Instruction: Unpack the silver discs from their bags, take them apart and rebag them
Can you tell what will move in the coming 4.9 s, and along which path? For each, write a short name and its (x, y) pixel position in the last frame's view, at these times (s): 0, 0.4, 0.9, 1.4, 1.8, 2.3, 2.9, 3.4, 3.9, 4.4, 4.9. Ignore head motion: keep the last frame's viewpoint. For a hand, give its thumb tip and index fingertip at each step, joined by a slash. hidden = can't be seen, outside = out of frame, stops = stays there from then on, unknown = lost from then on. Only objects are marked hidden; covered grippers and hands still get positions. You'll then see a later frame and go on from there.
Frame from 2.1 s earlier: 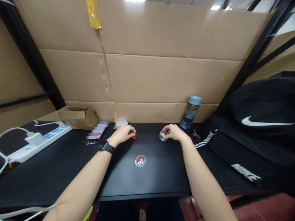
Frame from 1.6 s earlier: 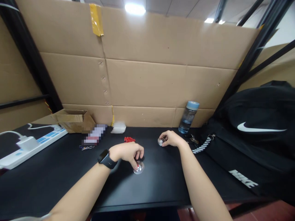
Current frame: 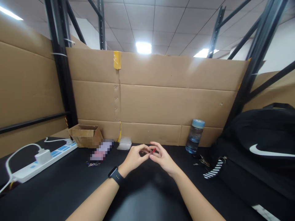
silver disc: (151, 151) (151, 154) (152, 151) (166, 160) (167, 161) stops
small red peg: (153, 150) (153, 154) (147, 152) (138, 158) hidden hidden hidden hidden hidden hidden hidden
left hand: (150, 155)/(151, 153) (149, 155)/(150, 154) (144, 155)/(144, 154) (138, 158)/(138, 158) (137, 151)/(137, 150) (132, 150)/(133, 148) (131, 165)/(126, 155) (132, 166)/(127, 155) (132, 167)/(127, 157) (137, 164)/(140, 157) (138, 156)/(136, 156)
right hand: (152, 156)/(152, 144) (150, 158)/(148, 149) (151, 156)/(150, 147) (168, 165)/(165, 156) (169, 167)/(165, 158) (168, 168)/(165, 158) (167, 168)/(172, 156) unknown

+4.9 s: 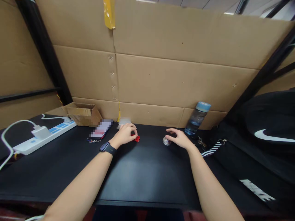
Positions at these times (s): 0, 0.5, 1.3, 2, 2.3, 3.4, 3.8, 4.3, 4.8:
silver disc: (166, 141) (165, 141) (159, 134) (153, 135) (153, 136) (150, 136) (151, 138) (150, 144) (156, 150)
small red peg: hidden (138, 137) (142, 133) (150, 135) (151, 136) (151, 136) (152, 139) (153, 142) (157, 149)
left hand: (137, 135)/(136, 135) (137, 139)/(136, 140) (138, 136)/(142, 135) (149, 137)/(149, 137) (150, 138)/(151, 136) (149, 136)/(150, 137) (150, 141)/(154, 134) (152, 149)/(154, 143) (130, 135)/(134, 134)
right hand: (167, 137)/(166, 131) (168, 144)/(164, 137) (161, 139)/(160, 131) (154, 142)/(155, 130) (154, 143)/(155, 131) (153, 139)/(152, 140) (154, 140)/(153, 143) (156, 140)/(156, 143) (158, 148)/(159, 149)

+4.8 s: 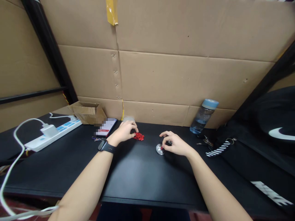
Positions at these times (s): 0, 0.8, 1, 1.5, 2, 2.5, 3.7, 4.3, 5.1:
silver disc: (160, 149) (158, 155) stops
silver disc: hidden (170, 140) (170, 140) (163, 132) (155, 133) (154, 134) (158, 143) stops
small red peg: (162, 148) (157, 151) stops
small red peg: hidden hidden (142, 138) (150, 133) (153, 133) (156, 133) (158, 139) stops
left hand: (134, 134)/(138, 133) (142, 138)/(143, 137) (142, 138)/(142, 138) (149, 135)/(150, 135) (153, 134)/(154, 134) (153, 134)/(154, 134) (155, 139)/(159, 133) (138, 131)/(141, 130) (144, 139)/(143, 137)
right hand: (163, 147)/(163, 148) (173, 143)/(170, 138) (173, 144)/(170, 138) (164, 138)/(163, 131) (155, 140)/(156, 130) (155, 139)/(157, 135) (161, 137)/(160, 141) (161, 139)/(160, 142) (172, 143)/(168, 135)

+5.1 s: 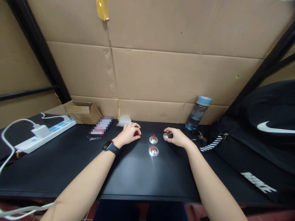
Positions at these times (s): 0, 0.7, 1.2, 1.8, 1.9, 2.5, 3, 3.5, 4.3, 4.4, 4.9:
silver disc: (153, 151) (153, 151) (153, 151) (153, 151) (153, 151) (155, 153) (156, 153) (146, 127) (154, 129) (156, 127) (159, 126)
silver disc: (153, 140) (153, 140) (153, 140) (153, 140) (153, 140) (154, 139) (155, 139) (152, 129) (154, 129) (157, 128) (159, 127)
silver disc: (166, 136) (161, 129) (158, 129) (166, 136) (166, 136) hidden hidden hidden hidden hidden hidden
small red peg: (153, 148) (153, 148) (153, 148) (153, 148) (153, 148) (154, 149) (155, 151) (144, 125) hidden hidden hidden
small red peg: (154, 137) (154, 137) (154, 137) (154, 137) (154, 137) hidden hidden (154, 129) hidden hidden hidden
small red peg: (139, 133) (145, 131) (146, 131) hidden hidden hidden hidden hidden hidden hidden hidden
left hand: (140, 136)/(140, 135) (147, 131)/(147, 132) (147, 131)/(146, 132) (126, 125)/(126, 123) (118, 122)/(118, 120) (154, 149)/(154, 151) (158, 151)/(156, 153) (144, 126)/(144, 124) (144, 127)/(144, 127) (133, 126)/(133, 128) (122, 126)/(123, 126)
right hand: (167, 139)/(164, 132) (162, 134)/(161, 126) (159, 135)/(157, 127) (168, 139)/(166, 135) (166, 138)/(164, 132) (156, 137)/(154, 139) (157, 136)/(156, 139) (154, 129)/(154, 132) (155, 129)/(154, 123) (156, 129)/(156, 122) (158, 129)/(159, 122)

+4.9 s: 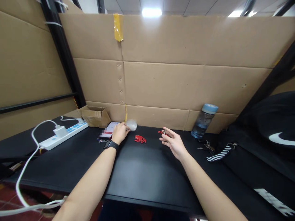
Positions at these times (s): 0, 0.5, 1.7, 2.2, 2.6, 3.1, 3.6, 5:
silver disc: (164, 132) (165, 131) (175, 151) (171, 151) (166, 149) hidden hidden hidden
silver disc: (164, 133) (166, 132) (176, 151) (171, 152) (167, 150) hidden hidden hidden
small clear plastic bag: (130, 126) (129, 124) (162, 144) (161, 147) (161, 147) (161, 148) (161, 147) (157, 143)
left hand: (129, 130)/(130, 131) (127, 125)/(128, 126) (164, 163)/(169, 157) (160, 174)/(168, 163) (160, 174)/(168, 162) (161, 159)/(162, 158) (157, 147)/(157, 147) (153, 145)/(152, 147)
right hand: (163, 135)/(164, 128) (165, 134)/(166, 127) (172, 160)/(172, 155) (168, 160)/(168, 154) (168, 154)/(165, 148) (162, 146)/(159, 139) (167, 148)/(167, 148) (162, 144)/(158, 140)

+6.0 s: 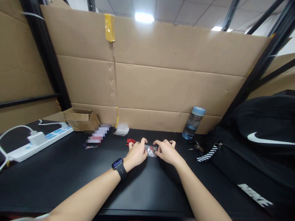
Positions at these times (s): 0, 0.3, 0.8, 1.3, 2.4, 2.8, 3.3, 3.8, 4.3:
silver disc: (164, 145) (164, 145) (164, 145) (164, 145) (163, 145) (163, 145) (155, 138) (149, 138) (148, 138)
small red peg: hidden hidden hidden hidden (138, 145) (144, 139) (147, 139) stops
small clear plastic bag: (151, 150) (151, 150) (146, 148) (134, 132) (134, 129) stops
left hand: (145, 151)/(147, 144) (147, 151)/(147, 147) (124, 130)/(125, 128) (130, 142)/(131, 140) (136, 144)/(135, 146) (141, 140)/(142, 140) (146, 139)/(146, 140) stops
right hand: (157, 152)/(154, 146) (155, 155)/(152, 151) (153, 150)/(151, 147) (141, 133)/(140, 133) (165, 148)/(162, 140) (166, 149)/(162, 145) (158, 144)/(156, 134) (149, 145)/(151, 134) (150, 142)/(150, 141)

